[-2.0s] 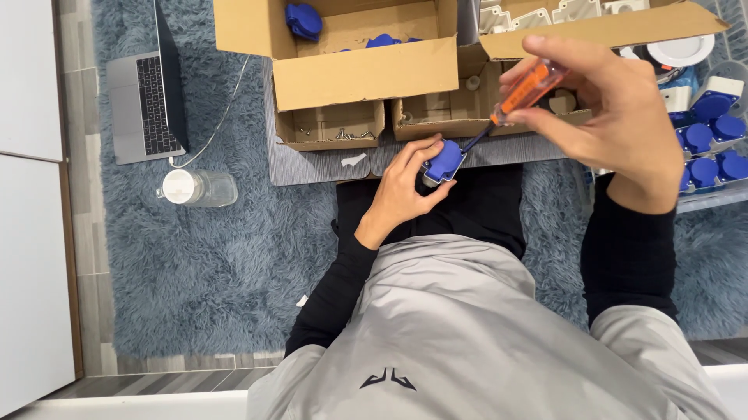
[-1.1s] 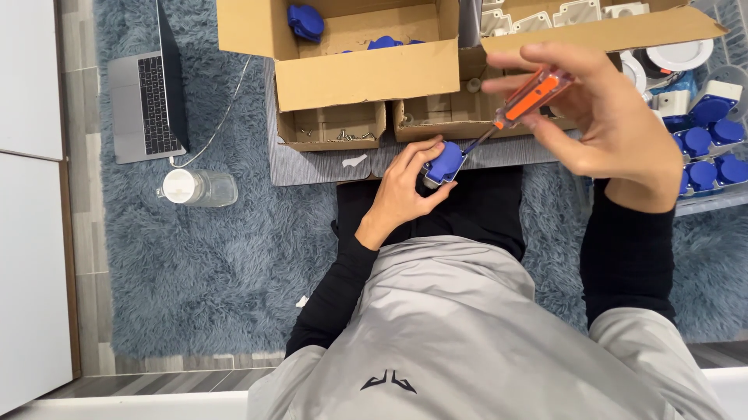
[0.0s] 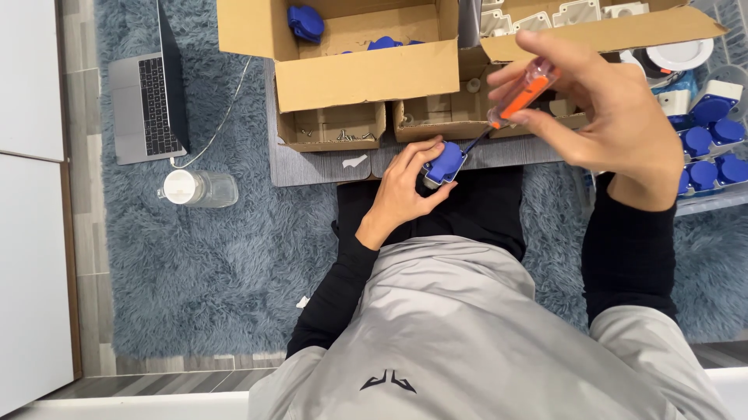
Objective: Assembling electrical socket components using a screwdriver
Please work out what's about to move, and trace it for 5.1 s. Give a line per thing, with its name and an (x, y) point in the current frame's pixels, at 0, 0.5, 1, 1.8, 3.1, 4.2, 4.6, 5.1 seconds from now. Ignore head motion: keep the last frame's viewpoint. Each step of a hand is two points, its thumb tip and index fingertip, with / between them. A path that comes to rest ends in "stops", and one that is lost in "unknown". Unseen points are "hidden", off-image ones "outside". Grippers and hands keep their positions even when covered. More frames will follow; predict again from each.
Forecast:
right hand: (513, 119)/(523, 37) (467, 110)/(526, 46) (497, 123)/(515, 52) (519, 119)/(511, 50) (508, 125)/(517, 55) (489, 132)/(509, 66) (465, 112)/(522, 59) (515, 126)/(519, 52)

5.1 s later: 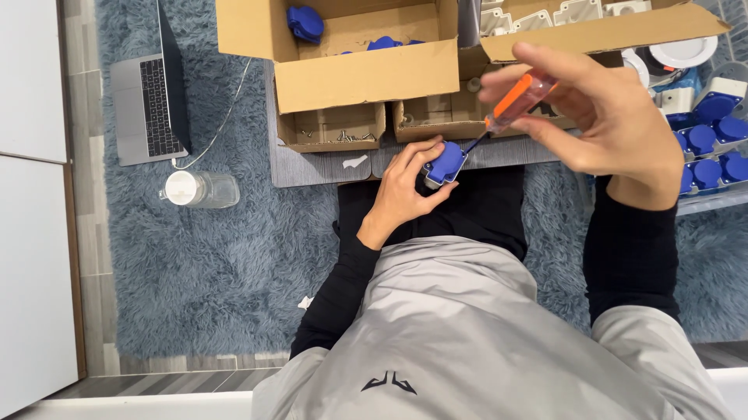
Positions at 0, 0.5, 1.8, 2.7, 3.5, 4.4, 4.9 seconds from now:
right hand: (516, 125)/(519, 49) (470, 104)/(526, 49) (512, 123)/(511, 52) (524, 115)/(512, 56) (459, 122)/(518, 65) (470, 98)/(520, 53) (507, 125)/(515, 57)

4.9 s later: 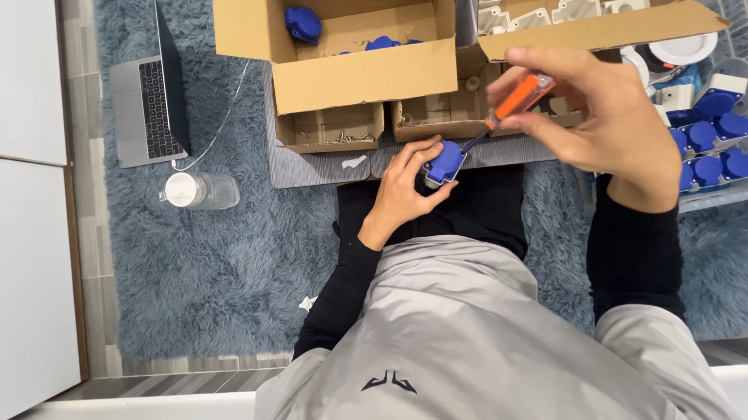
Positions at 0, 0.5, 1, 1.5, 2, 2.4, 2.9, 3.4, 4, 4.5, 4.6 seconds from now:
orange-handled screwdriver: (511, 104) (520, 100) (515, 105) (552, 112) (396, 105) (406, 100) (457, 113) (496, 153) (557, 160) (554, 127) (546, 123)
small silver screw: hidden hidden hidden hidden hidden (323, 104) (335, 113) (364, 167) (411, 186) (463, 161) (461, 161)
left hand: (455, 184)/(441, 149) (455, 185)/(442, 152) (452, 185)/(440, 148) (446, 178)/(434, 145) (446, 175)/(423, 138) (442, 180)/(419, 148) (384, 168)/(378, 157) (364, 176)/(366, 161) (410, 189)/(412, 182) (456, 189)/(452, 147) (455, 183)/(454, 147)
right hand: (505, 123)/(512, 55) (461, 115)/(527, 52) (493, 121)/(526, 40) (597, 96)/(578, 113) (414, 117)/(444, 88) (421, 113)/(450, 83) (486, 122)/(529, 100) (549, 148)/(579, 131) (608, 161)/(690, 103) (568, 129)/(631, 72) (557, 130)/(616, 70)

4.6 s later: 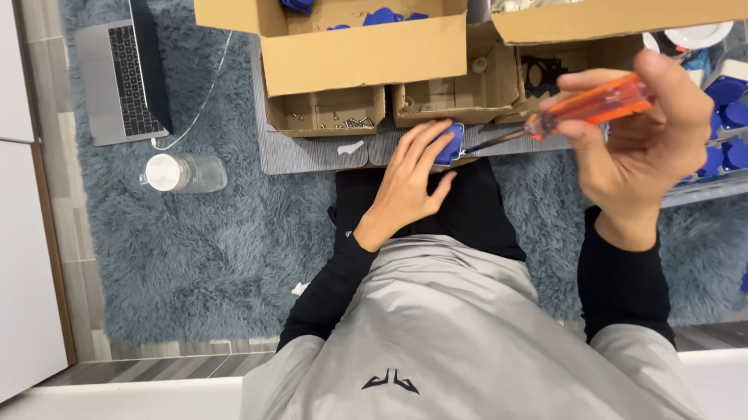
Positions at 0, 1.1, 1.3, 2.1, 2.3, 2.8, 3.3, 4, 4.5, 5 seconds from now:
orange-handled screwdriver: (559, 117) (521, 119) (520, 125) (524, 116) (512, 117) (526, 103) (518, 123) (518, 110) (517, 125) (518, 114)
right hand: (570, 123)/(644, 61) (517, 122)/(524, 64) (529, 137)/(534, 67) (526, 134)/(523, 57) (506, 131)/(514, 66) (468, 105)/(535, 51) (531, 138)/(518, 67) (453, 122)/(524, 64) (513, 148)/(504, 75) (458, 119)/(515, 69)

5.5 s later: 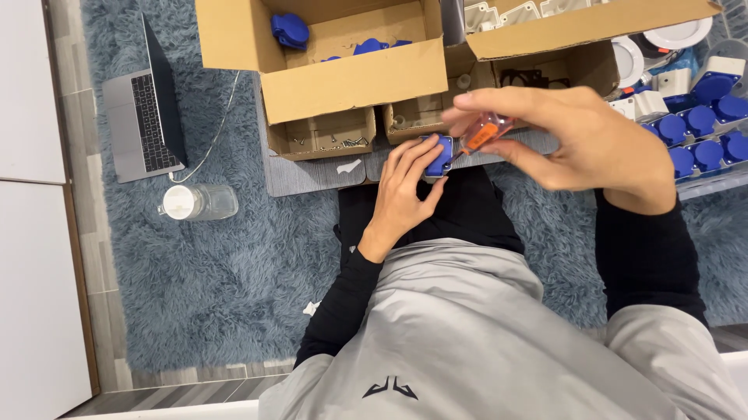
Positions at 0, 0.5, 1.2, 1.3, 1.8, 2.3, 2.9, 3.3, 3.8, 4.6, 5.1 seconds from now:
orange-handled screwdriver: (479, 136) (471, 132) (486, 117) (482, 119) (489, 122) (480, 125) (490, 123) (483, 122) (484, 114) (486, 124) (476, 120)
right hand: (486, 146)/(458, 98) (445, 148)/(454, 103) (451, 116)/(477, 72) (456, 142)/(466, 82) (455, 130)/(465, 82) (476, 148)/(451, 85) (440, 135)/(481, 84) (485, 138)/(460, 75) (451, 133)/(476, 78) (475, 143)/(461, 96) (443, 140)/(450, 77)

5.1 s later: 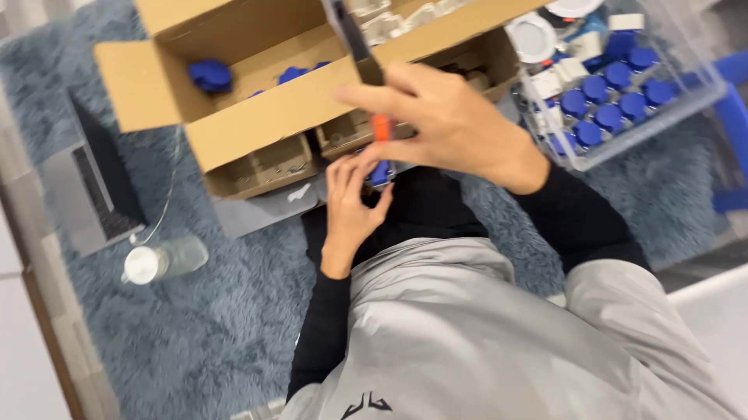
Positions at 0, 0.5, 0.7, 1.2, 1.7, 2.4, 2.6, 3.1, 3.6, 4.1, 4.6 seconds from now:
orange-handled screwdriver: (381, 128) (391, 117) (397, 118) (386, 132) (396, 121) (385, 127) (392, 127) (389, 123) (399, 121) (393, 117) (428, 160)
right hand: (359, 153)/(343, 95) (376, 139)/(362, 84) (358, 137)/(377, 84) (396, 142)/(353, 97) (355, 131)/(373, 87) (375, 148)/(353, 100) (363, 144)/(364, 100) (400, 133)/(351, 89) (358, 136)/(372, 89) (365, 119)/(369, 80) (433, 145)/(440, 114)

